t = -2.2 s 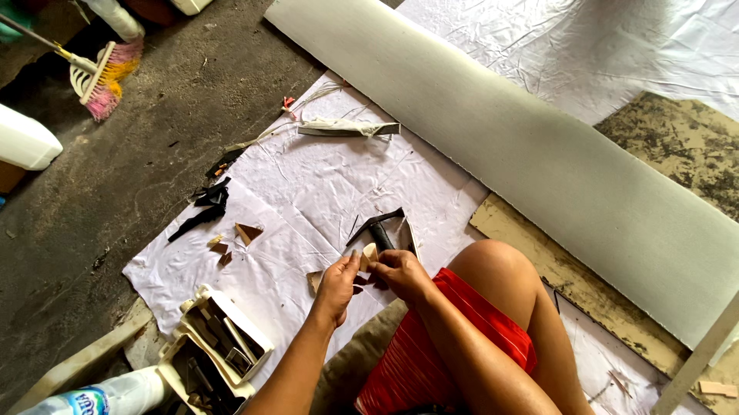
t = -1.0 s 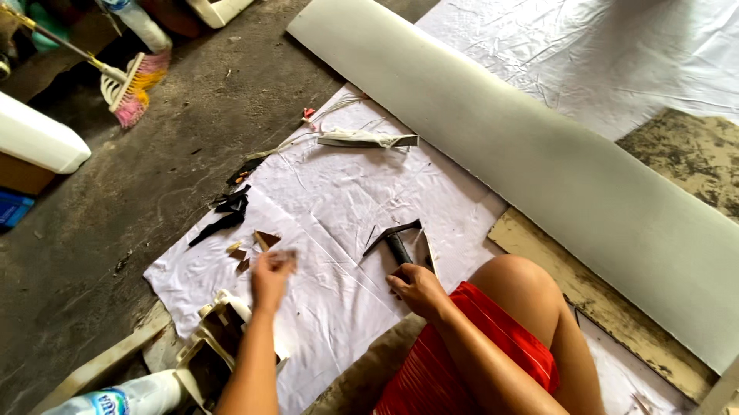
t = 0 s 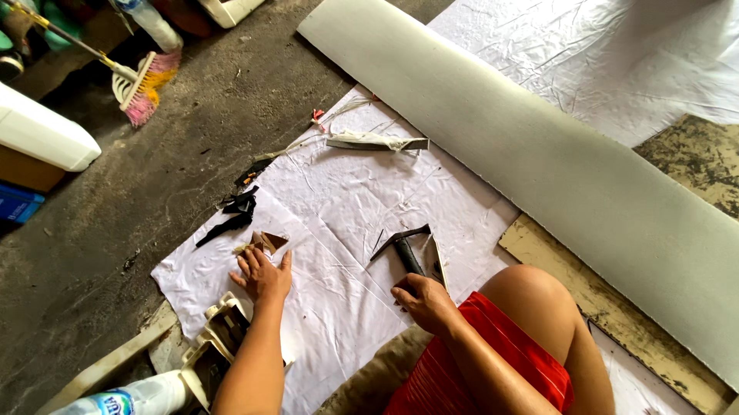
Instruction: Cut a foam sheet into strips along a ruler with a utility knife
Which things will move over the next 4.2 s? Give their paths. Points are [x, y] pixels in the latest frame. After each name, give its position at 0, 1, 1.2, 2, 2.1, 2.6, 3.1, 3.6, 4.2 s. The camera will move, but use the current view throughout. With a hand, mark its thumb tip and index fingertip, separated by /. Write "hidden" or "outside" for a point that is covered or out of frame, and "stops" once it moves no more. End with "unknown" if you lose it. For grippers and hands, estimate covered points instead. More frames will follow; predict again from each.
utility knife with black handle: [439, 263] [450, 254] [483, 248] outside outside outside outside outside outside
left hand: [289, 251]/[254, 247] [450, 264]/[432, 257] [467, 255]/[454, 251] outside/[738, 411] outside outside outside outside outside
right hand: [392, 290]/[393, 293] [634, 413]/[626, 409] [617, 413]/[609, 410] outside/[721, 405] outside/[737, 410] outside outside outside outside

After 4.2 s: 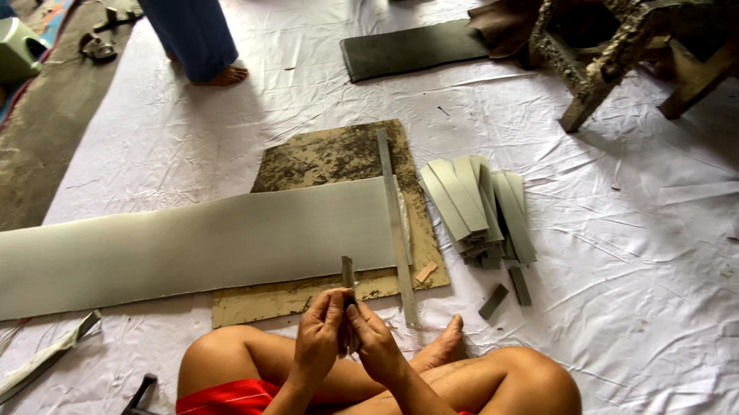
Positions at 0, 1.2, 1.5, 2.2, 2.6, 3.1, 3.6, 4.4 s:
utility knife with black handle: [349, 296] [356, 296] [356, 299] [355, 301] [362, 321] [368, 282] [389, 258] [422, 230]
left hand: [339, 296]/[353, 295] [356, 301]/[360, 289] [349, 298]/[358, 291] [356, 305]/[359, 293] [346, 318]/[366, 309] [364, 287]/[374, 275] [390, 259]/[391, 257] [399, 231]/[393, 194]
right hand: [350, 307]/[333, 302] [362, 297]/[347, 316] [362, 300]/[354, 321] [364, 300]/[356, 319] [376, 302]/[349, 336] [379, 264]/[358, 301] [398, 250]/[382, 274] [420, 235]/[413, 243]

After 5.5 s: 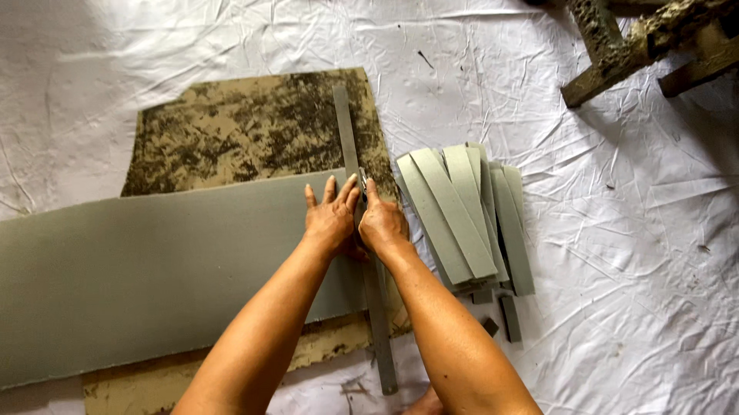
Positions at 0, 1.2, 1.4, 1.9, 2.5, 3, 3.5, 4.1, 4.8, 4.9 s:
utility knife with black handle: [364, 194] [396, 260] [406, 245] [528, 70] outside outside [457, 309] [374, 181] [452, 281] [458, 305]
long metal ruler: [364, 237] [359, 240] [358, 243] [354, 243] [354, 238] [343, 240] [321, 245] [307, 251] [315, 253] [319, 251]
large grey foam sheet: [185, 272] [185, 272] [185, 272] [185, 272] [185, 272] [185, 272] [185, 272] [124, 287] [157, 297] [157, 297]
thin ragged foam offcut: hidden [377, 227] [382, 225] [460, 69] outside hidden hidden hidden hidden hidden
left hand: [346, 218]/[364, 191] [362, 269]/[359, 193] [363, 271]/[359, 193] [361, 269]/[358, 191] [377, 359]/[378, 295] [401, 340]/[386, 279] [354, 295]/[350, 287] [320, 312]/[316, 311] [344, 312]/[334, 298] [361, 319]/[351, 311]
right hand: [373, 209]/[368, 180] [378, 265]/[398, 263] [395, 255]/[397, 256] [511, 91]/[523, 95] outside outside [450, 326]/[455, 327] [360, 171]/[359, 199] [437, 309]/[446, 323] [440, 327]/[443, 320]

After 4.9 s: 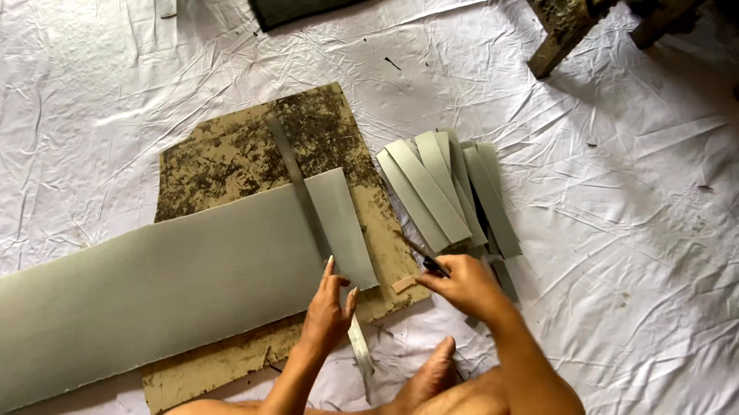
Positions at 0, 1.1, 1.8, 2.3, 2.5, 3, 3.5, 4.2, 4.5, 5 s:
utility knife with black handle: [430, 262] [405, 268] [401, 281] [390, 265] [384, 256] [379, 257] [376, 260] [361, 192] [353, 178] [353, 178]
long metal ruler: [321, 246] [329, 251] [325, 243] [325, 244] [326, 241] [328, 236] [332, 233] stops
small tan spacer piece: [404, 284] [398, 289] [380, 282] [367, 277] [370, 270] [365, 270] [364, 271] [344, 200] [340, 189] [339, 189]
left hand: [356, 292]/[348, 287] [368, 330]/[348, 309] [364, 312]/[354, 305] [352, 293]/[345, 279] [335, 301]/[322, 252] [350, 303]/[332, 242] stops
right hand: [414, 281]/[421, 278] [406, 290]/[413, 277] [399, 300]/[398, 293] [377, 285]/[383, 278] [377, 267]/[377, 264] [376, 267]/[376, 263] [375, 268]/[373, 264] [355, 198]/[353, 196] [352, 184]/[350, 184] [348, 183]/[349, 181]

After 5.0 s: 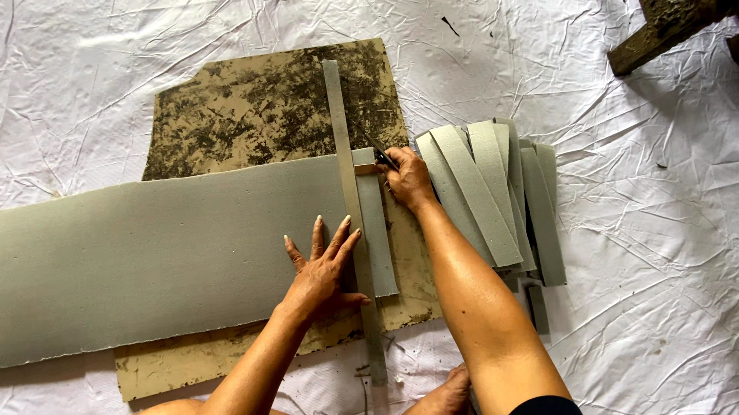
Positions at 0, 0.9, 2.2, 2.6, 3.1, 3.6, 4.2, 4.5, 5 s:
utility knife with black handle: [385, 159] [384, 158] [400, 260] [398, 259] [398, 259] [416, 232] [357, 166] [358, 174] [359, 208]
small tan spacer piece: [366, 169] [366, 168] [386, 272] [386, 272] [384, 272] [402, 241] [405, 244] stops
left hand: [370, 307]/[359, 231] [361, 234]/[347, 184] [354, 217]/[351, 184] [354, 218]/[351, 183] [353, 218]/[350, 183] [362, 258]/[351, 186] [358, 263]/[351, 186] [352, 258]/[352, 190] [340, 237]/[352, 192]
right hand: [378, 165]/[379, 162] [379, 165]/[378, 162] [405, 269]/[400, 267] [404, 268]/[399, 264] [404, 269]/[399, 265] [413, 238]/[418, 236] [358, 172]/[358, 145] [361, 183]/[358, 156] [360, 223]/[357, 189]

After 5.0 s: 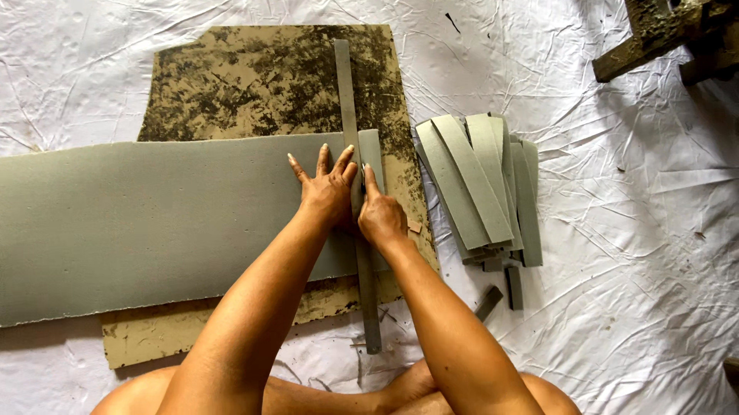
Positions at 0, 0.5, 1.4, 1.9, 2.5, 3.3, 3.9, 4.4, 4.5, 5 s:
utility knife with black handle: [365, 187] [382, 322] [568, 218] [473, 226] [407, 197] [371, 139] [368, 141] [382, 210] [384, 228] [380, 238]
long metal ruler: [357, 197] [357, 194] [358, 203] [337, 200] [332, 200] [335, 200] stops
small tan spacer piece: [415, 227] [415, 227] [415, 227] [415, 227] [388, 197] [351, 147] [351, 147] [364, 223] [366, 242] [363, 249]
grey foam strip: hidden [377, 201] [546, 156] [532, 197] stops
left hand: [343, 214]/[357, 172] [365, 242]/[354, 165] [364, 239]/[358, 164] [345, 247]/[343, 170] [338, 253]/[332, 171] stops
right hand: [366, 201]/[363, 169] [383, 348]/[393, 307] [539, 224]/[547, 224] [460, 229]/[461, 227] [394, 210]/[396, 204] [366, 147]/[364, 140] [366, 149]/[365, 146] [380, 226]/[377, 217] [383, 242]/[381, 235] [379, 247]/[377, 242]

